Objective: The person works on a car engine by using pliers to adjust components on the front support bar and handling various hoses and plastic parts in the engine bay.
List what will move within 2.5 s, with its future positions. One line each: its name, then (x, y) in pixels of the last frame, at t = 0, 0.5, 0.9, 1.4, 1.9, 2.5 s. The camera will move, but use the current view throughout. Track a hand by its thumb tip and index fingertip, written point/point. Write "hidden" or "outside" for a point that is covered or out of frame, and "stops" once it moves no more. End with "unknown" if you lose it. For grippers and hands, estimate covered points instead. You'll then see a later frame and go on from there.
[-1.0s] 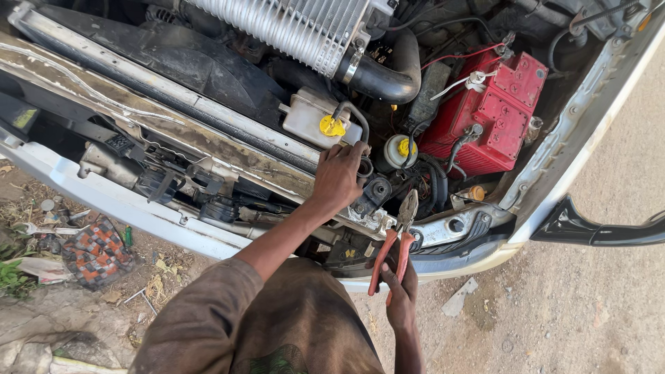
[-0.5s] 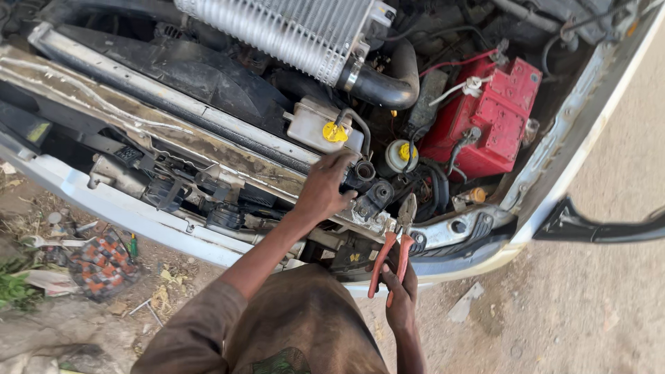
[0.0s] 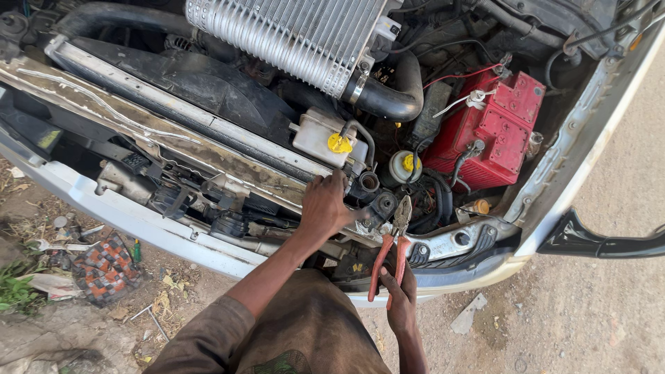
left hand: (366, 216)/(341, 183) (346, 199)/(342, 178) (343, 200)/(342, 173) (341, 190)/(341, 177) (345, 197)/(354, 167) (358, 205)/(358, 167)

